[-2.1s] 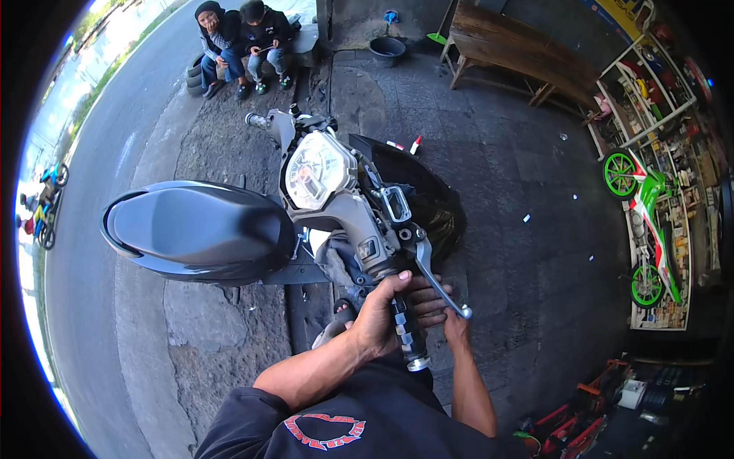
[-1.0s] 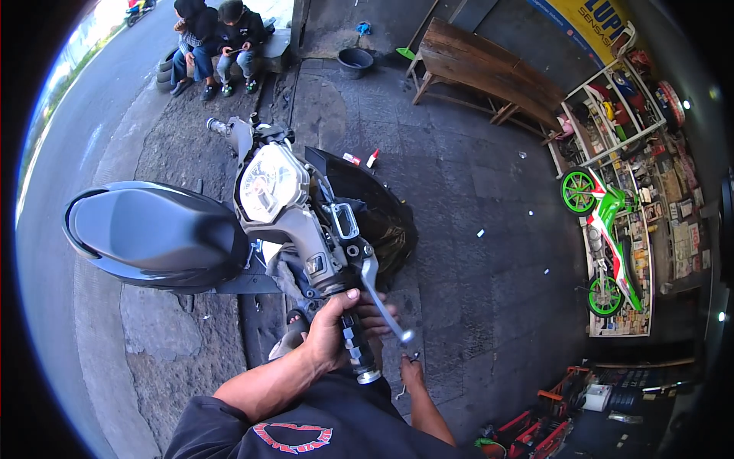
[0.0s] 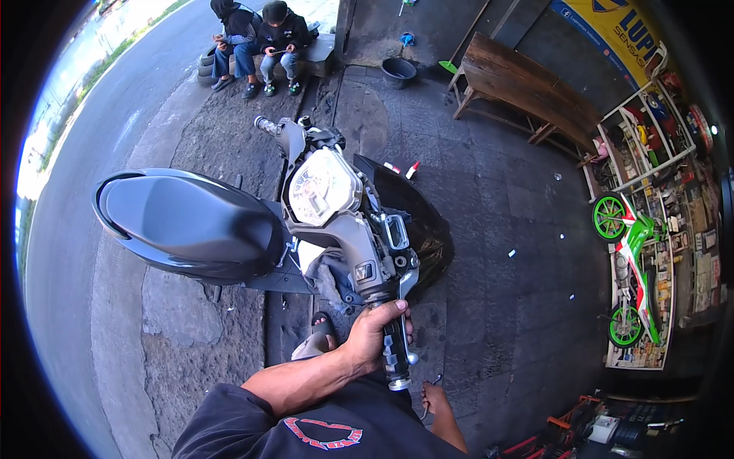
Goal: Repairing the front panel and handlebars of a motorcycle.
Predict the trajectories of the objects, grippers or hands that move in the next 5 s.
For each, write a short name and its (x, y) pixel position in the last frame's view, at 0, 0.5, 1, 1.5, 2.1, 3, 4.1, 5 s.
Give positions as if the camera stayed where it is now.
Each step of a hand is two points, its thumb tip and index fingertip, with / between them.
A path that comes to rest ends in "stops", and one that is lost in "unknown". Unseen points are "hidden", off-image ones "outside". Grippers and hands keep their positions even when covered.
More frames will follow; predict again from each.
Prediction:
silver ring wrench: (430, 397) (427, 411) (425, 416) (431, 402) (482, 314) (488, 316) (498, 242) (502, 250)
left hand: (401, 304)/(406, 312) (399, 303)/(421, 309) (401, 306)/(407, 313) (390, 314)/(404, 317) (355, 320)/(385, 317) (376, 310)/(398, 316) (385, 322)/(335, 336) (387, 267)/(364, 253)
right hand: (424, 381)/(424, 389) (423, 384)/(422, 392) (422, 390)/(418, 395) (423, 389)/(421, 390) (476, 311)/(476, 315) (483, 312)/(481, 314) (492, 240)/(493, 242) (496, 248)/(496, 250)

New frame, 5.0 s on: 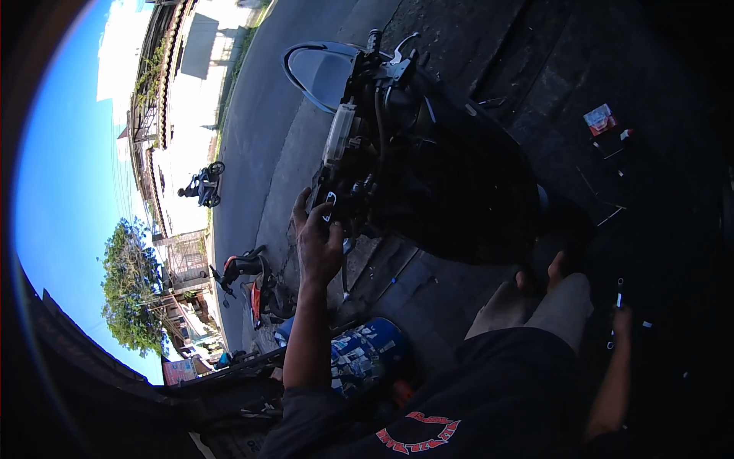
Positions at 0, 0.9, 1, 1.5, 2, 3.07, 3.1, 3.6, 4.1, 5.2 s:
silver ring wrench: (616, 313) (619, 310) (620, 309) (621, 311) (623, 306) (643, 312) (643, 313) (613, 288) (603, 215) hidden
left hand: (336, 224)/(331, 205) (327, 219)/(326, 208) (329, 217)/(327, 211) (322, 207)/(324, 205) (327, 214)/(329, 206) (396, 201)/(394, 200) (395, 201)/(394, 201) (399, 249)/(380, 246) (429, 331)/(407, 330) (405, 221)/(396, 212)
right hand: (614, 305)/(613, 306) (616, 302)/(615, 305) (617, 301)/(616, 303) (618, 304)/(617, 305) (620, 299)/(619, 301) (631, 312)/(630, 314) (631, 312)/(629, 314) (613, 285)/(611, 286) (605, 214)/(606, 216) (415, 221)/(426, 215)

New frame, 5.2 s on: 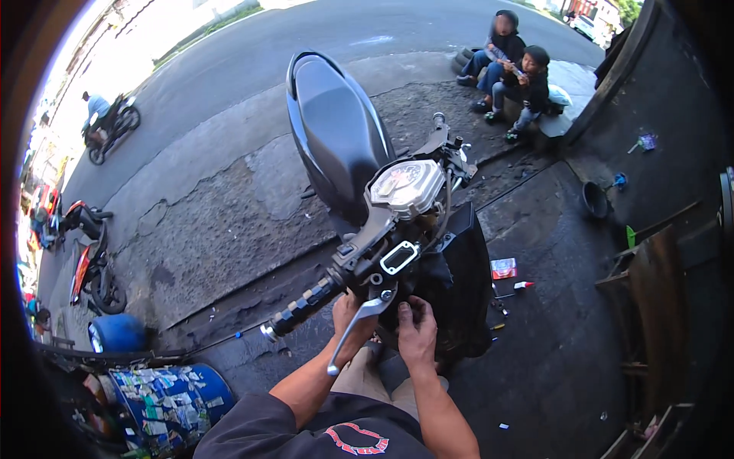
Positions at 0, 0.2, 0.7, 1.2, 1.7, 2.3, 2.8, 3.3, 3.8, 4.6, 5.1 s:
left hand: (377, 298)/(372, 285) (383, 302)/(383, 287) (368, 289)/(375, 284) (387, 387)/(405, 371) outside outside outside outside outside outside outside
right hand: (404, 304)/(407, 301) (391, 294)/(386, 295) (392, 291)/(396, 293) outside outside outside outside outside outside outside outside

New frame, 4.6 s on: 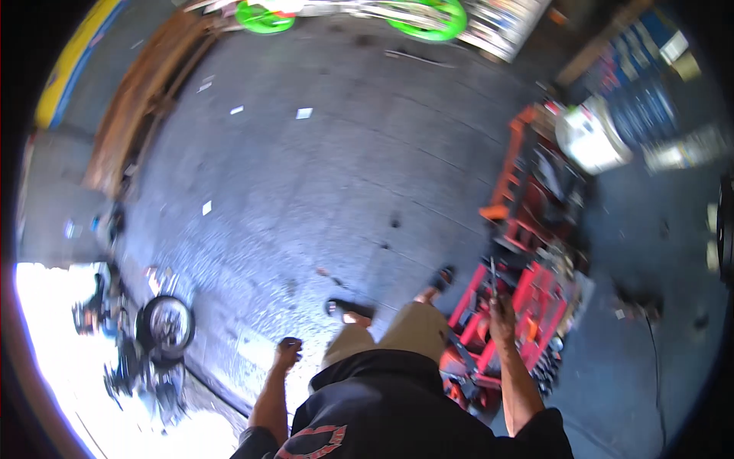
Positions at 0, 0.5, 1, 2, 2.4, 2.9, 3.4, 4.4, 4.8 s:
long-nose pliers: (494, 287) (182, 276) (108, 324) (115, 371) stops
left hand: (301, 341)/(299, 341) (237, 379)/(246, 381) (230, 380)/(236, 378) (121, 394)/(120, 407) stops
right hand: (493, 300)/(494, 303) (184, 284)/(194, 291) (106, 322)/(112, 325) (115, 367)/(118, 371) stops

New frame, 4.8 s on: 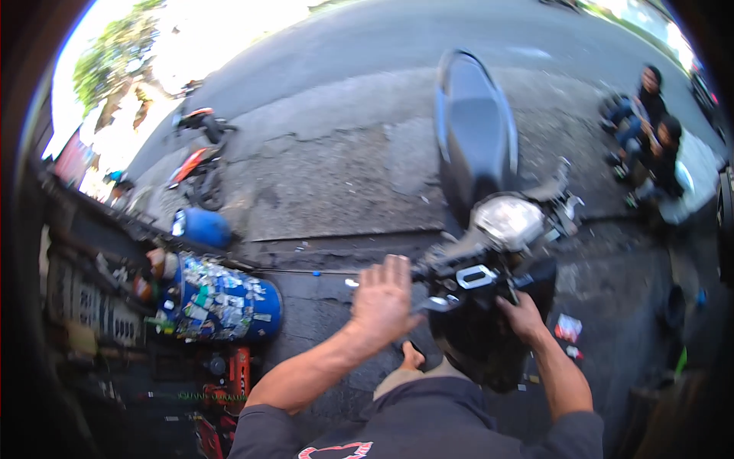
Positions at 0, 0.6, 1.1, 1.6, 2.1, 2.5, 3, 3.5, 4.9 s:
left hand: (417, 314)/(400, 260) (418, 300)/(410, 268) (422, 312)/(412, 257) (417, 304)/(409, 275) (410, 302)/(404, 272) (409, 297)/(402, 271) (409, 309)/(405, 266) (409, 310)/(405, 265) (415, 311)/(406, 259)
right hand: (496, 300)/(498, 308) (504, 293)/(505, 297) (505, 296)/(504, 293) (499, 301)/(499, 306) (498, 303)/(497, 306) (499, 302)/(495, 304) (500, 298)/(500, 308) stops

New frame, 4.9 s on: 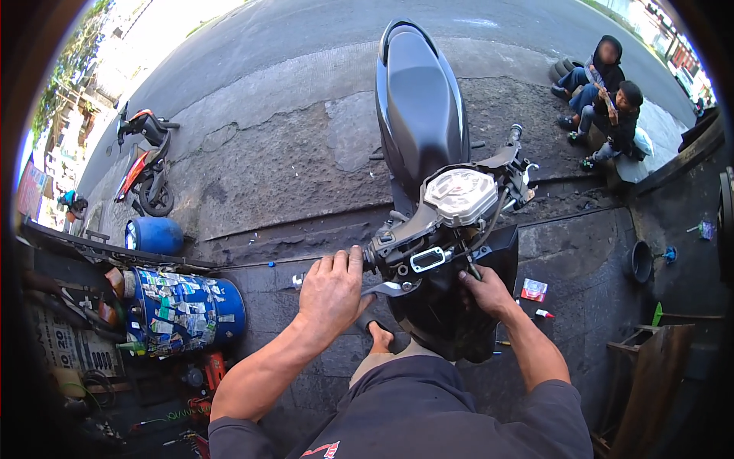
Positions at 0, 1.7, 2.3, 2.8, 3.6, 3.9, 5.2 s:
long-nose pliers: (471, 265) (470, 267) (470, 270) (470, 270) (480, 298) (497, 318) (338, 405)
left hand: (370, 299)/(352, 245) (355, 286)/(351, 256) (368, 292)/(353, 251) (372, 298)/(357, 248) (365, 295)/(354, 247) (359, 289)/(344, 262) (366, 279)/(371, 290)
right hand: (460, 273)/(462, 283) (460, 275)/(460, 283) (462, 279)/(453, 279) (463, 280)/(454, 278) (478, 322)/(465, 313) (488, 338)/(479, 327) (338, 403)/(336, 396)

